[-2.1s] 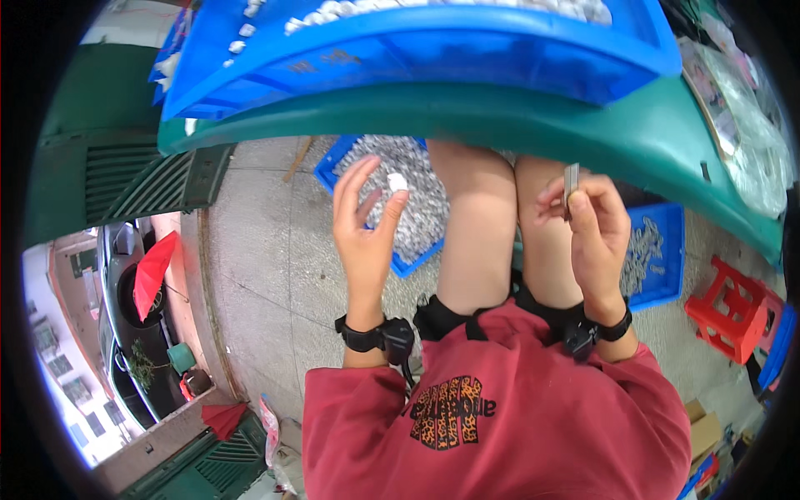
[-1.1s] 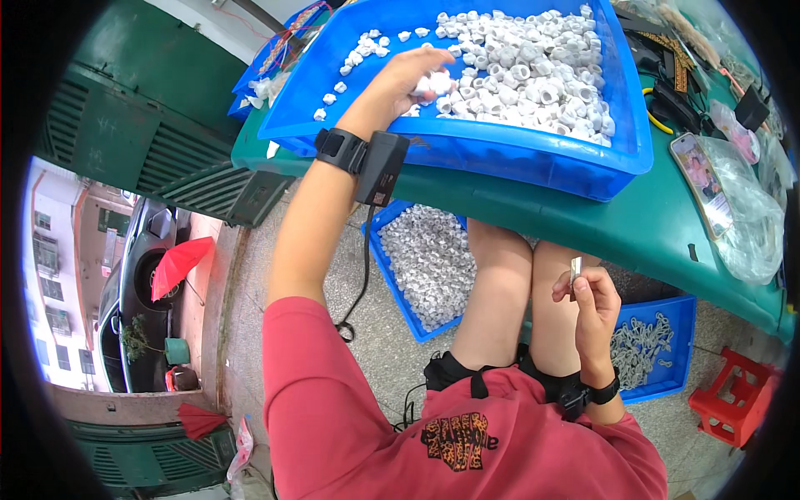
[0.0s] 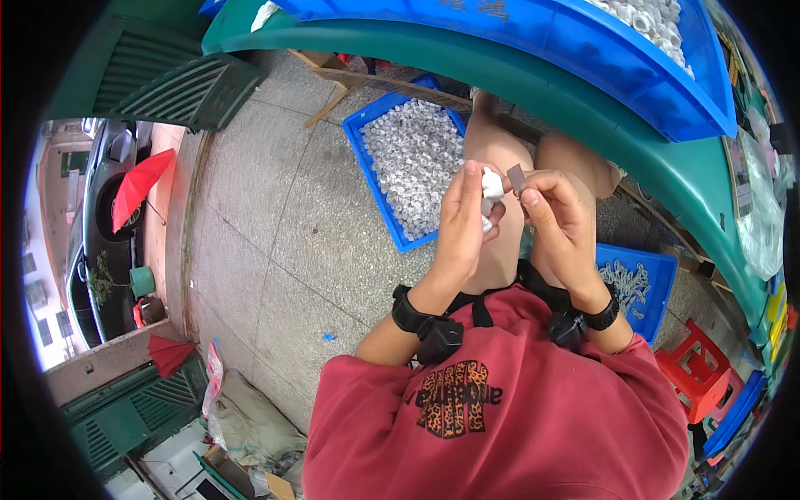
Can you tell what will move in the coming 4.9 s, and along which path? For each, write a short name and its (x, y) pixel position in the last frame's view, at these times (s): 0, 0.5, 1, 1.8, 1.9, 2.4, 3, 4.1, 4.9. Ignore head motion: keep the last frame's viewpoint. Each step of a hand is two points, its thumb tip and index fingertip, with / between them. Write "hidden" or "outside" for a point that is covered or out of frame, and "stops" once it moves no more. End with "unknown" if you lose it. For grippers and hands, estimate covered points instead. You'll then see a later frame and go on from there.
small metal blade: (518, 181) (469, 252) (456, 309) (494, 274) (495, 266) (500, 239) (504, 211) (486, 194) (507, 196)
handful of white plastic parts: (490, 191) (432, 270) (429, 331) (463, 304) (468, 291) (488, 279) (470, 235) (430, 192) (482, 234)
left hand: (462, 161)/(495, 172) (445, 281)/(442, 247) (449, 345)/(435, 310) (486, 316)/(471, 283) (491, 301)/(477, 268) (487, 241)/(511, 255) (502, 247)/(483, 214) (424, 181)/(430, 151) (468, 214)/(491, 202)
right hand: (527, 199)/(520, 197) (482, 266)/(471, 261) (472, 325)/(462, 317) (515, 285)/(508, 277) (531, 293)/(528, 283) (513, 280)/(517, 270) (511, 223)/(504, 216) (499, 203)/(489, 204) (514, 211)/(507, 210)

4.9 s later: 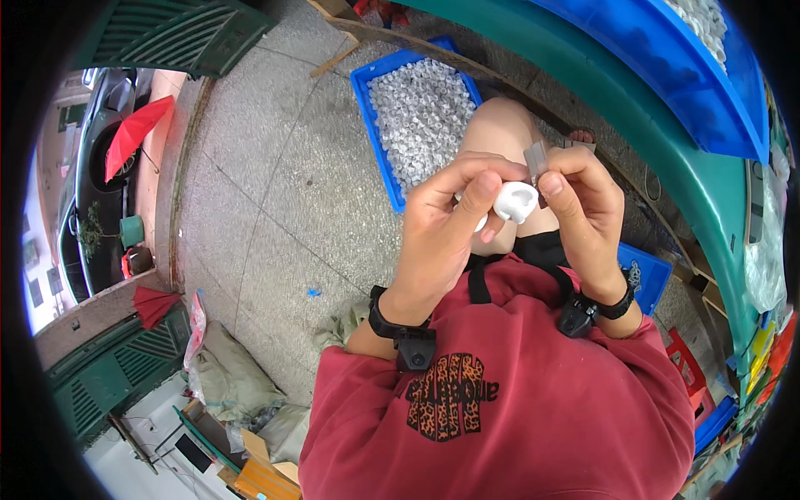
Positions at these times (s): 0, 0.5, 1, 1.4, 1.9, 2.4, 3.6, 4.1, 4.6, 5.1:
small metal blade: (538, 166) (541, 175) (536, 180) (533, 178) (550, 198) (509, 234) (547, 177) (546, 178) (531, 181) (536, 162)
handful of white plastic parts: (504, 204) (488, 203) (488, 209) (485, 208) (480, 191) (488, 211) (497, 200) (495, 200) (487, 200) (390, 138)
left hand: (492, 178)/(517, 169) (519, 219)/(508, 174) (525, 228)/(509, 186) (517, 224)/(509, 183) (515, 200)/(495, 160) (477, 172)/(505, 200) (523, 214)/(517, 174) (521, 214)/(514, 174) (515, 214)/(503, 174) (429, 140)/(413, 103)
right hand: (543, 184)/(535, 182) (550, 192)/(542, 189) (546, 197)/(540, 192) (542, 197)/(536, 191) (551, 213)/(544, 199) (521, 232)/(528, 220) (549, 191)/(546, 184) (545, 191)/(542, 184) (544, 193)/(532, 189) (547, 175)/(532, 177)

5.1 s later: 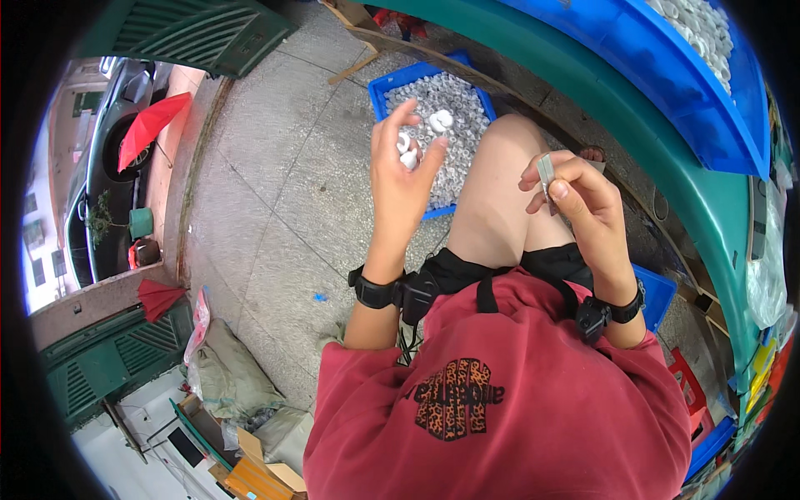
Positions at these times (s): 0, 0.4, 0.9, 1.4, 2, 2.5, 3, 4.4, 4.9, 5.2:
small metal blade: (546, 176) (542, 217) (577, 192) (554, 195) (561, 214) (569, 229) (561, 189) (552, 189) (565, 186) (554, 196)
handful of white plastic parts: (409, 149) (495, 195) (505, 204) (513, 214) (508, 203) (528, 218) (514, 209) (513, 192) (525, 198) (533, 208)
left hand: (446, 152)/(432, 116) (514, 201)/(510, 137) (535, 222)/(527, 175) (547, 233)/(543, 187) (542, 216)/(538, 178) (524, 204)/(549, 196) (537, 228)/(531, 182) (532, 209)/(526, 156) (535, 219)/(530, 167) (535, 229)/(532, 185)
right hand: (556, 188)/(542, 190) (554, 206)/(541, 200) (579, 205)/(565, 195) (555, 208)/(552, 202) (574, 214)/(563, 205) (571, 228)/(572, 217) (566, 203)/(560, 202) (561, 201)/(548, 195) (572, 197)/(559, 195) (556, 206)/(555, 203)

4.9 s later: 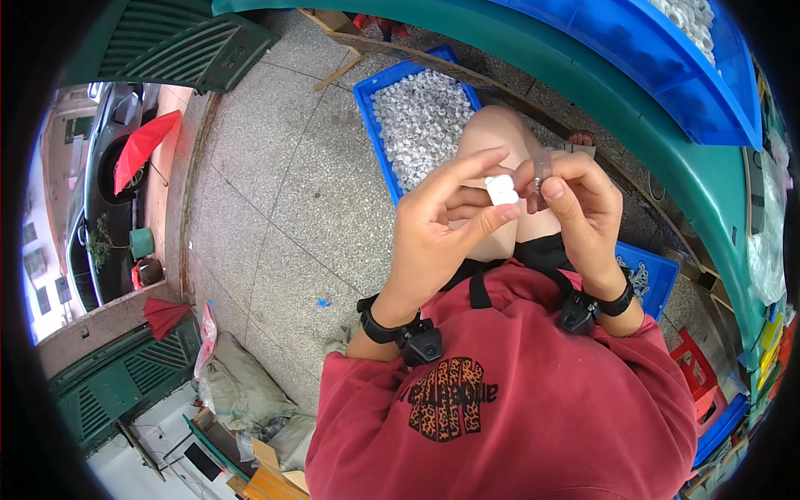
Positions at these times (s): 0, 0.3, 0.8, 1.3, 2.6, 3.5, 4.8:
small metal blade: (541, 174) (530, 184) (529, 185) (524, 189) (521, 187) (572, 164) (570, 147)
left hand: (514, 210)/(504, 157) (512, 221)/(506, 176) (515, 225)/(506, 178) (513, 224)/(507, 179) (502, 231)/(468, 194) (401, 385)/(405, 381) (396, 380)/(386, 367)
right hand: (549, 184)/(536, 183) (533, 195)/(532, 192) (531, 199)/(531, 193) (528, 198)/(528, 192) (524, 200)/(521, 196) (576, 179)/(569, 183) (582, 157)/(576, 168)

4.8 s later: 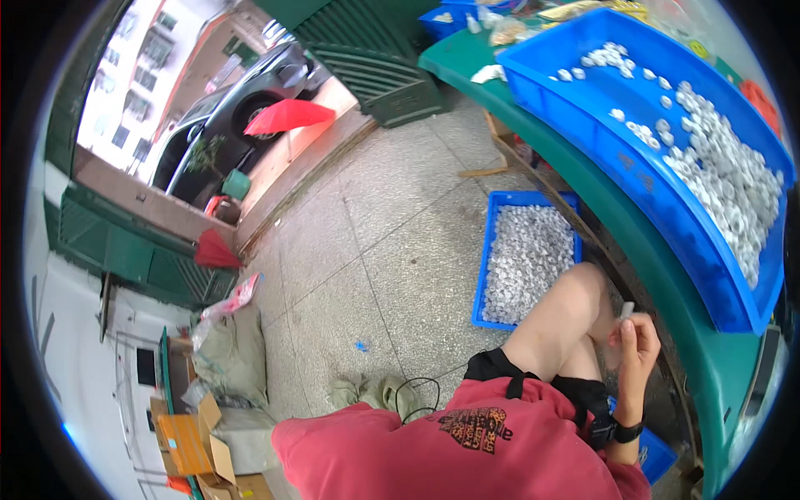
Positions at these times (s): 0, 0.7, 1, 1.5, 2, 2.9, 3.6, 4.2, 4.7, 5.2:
small metal blade: (626, 311) (640, 325) (652, 322) (641, 326) (639, 306) (600, 308) (583, 311) (583, 316) (582, 333) (588, 317)
handful of white plastic parts: hidden hidden (640, 164) (662, 125) (572, 280) (544, 319) (543, 325) (543, 327) (542, 325) (537, 328)
left hand: (399, 435)/(395, 422) (648, 154)/(643, 125) (634, 187)/(635, 172) (681, 134)/(676, 132) (591, 266)/(604, 261) (557, 316)/(569, 301) (552, 319)/(572, 303) (553, 322)/(573, 305) (557, 320)/(573, 302) (550, 309)/(570, 299)
right hand: (632, 320)/(625, 327) (639, 337)/(633, 337) (654, 332)/(647, 334) (639, 338)/(633, 340) (636, 319)/(629, 318) (596, 321)/(588, 318) (583, 323)/(578, 319) (581, 325)/(580, 318) (584, 335)/(585, 325) (591, 327)/(584, 319)

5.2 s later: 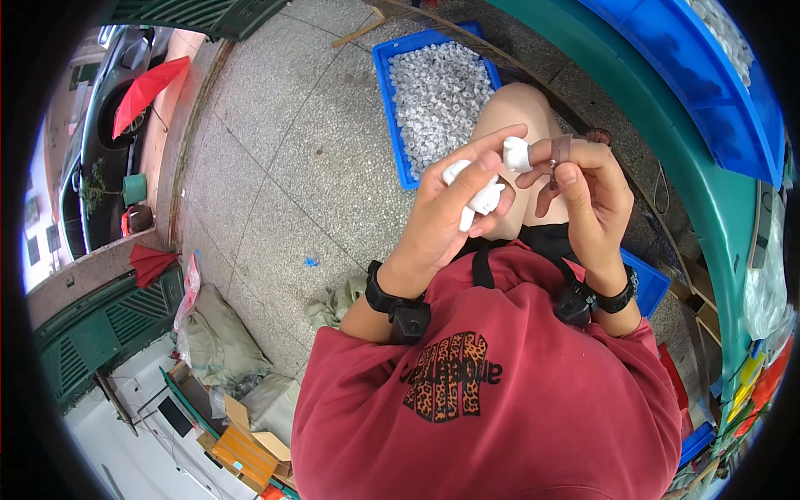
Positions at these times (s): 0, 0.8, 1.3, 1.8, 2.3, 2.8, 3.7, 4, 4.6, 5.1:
small metal blade: (559, 155) (553, 163) (544, 171) (538, 148) (499, 157) (560, 162) (533, 170) (563, 181) (534, 214) (536, 165)
handful of white plastic parts: (481, 186) (496, 191) (494, 202) (438, 143) (476, 183) (486, 171) (494, 184) (491, 174) (497, 205) (488, 184)
left hand: (493, 154)/(518, 132) (519, 203)/(524, 172) (532, 216)/(526, 173) (472, 152)/(463, 119) (464, 118)/(511, 136) (506, 177)/(504, 149) (509, 183)/(514, 163) (505, 173)/(515, 154) (503, 183)/(527, 174) (507, 200)/(505, 157)
right hand: (569, 170)/(552, 158) (558, 175)/(548, 169) (549, 184)/(547, 183) (546, 165)/(534, 170) (512, 174)/(504, 171) (561, 177)/(544, 174) (540, 184)/(538, 177) (560, 195)/(552, 179) (536, 215)/(545, 200) (543, 182)/(539, 180)

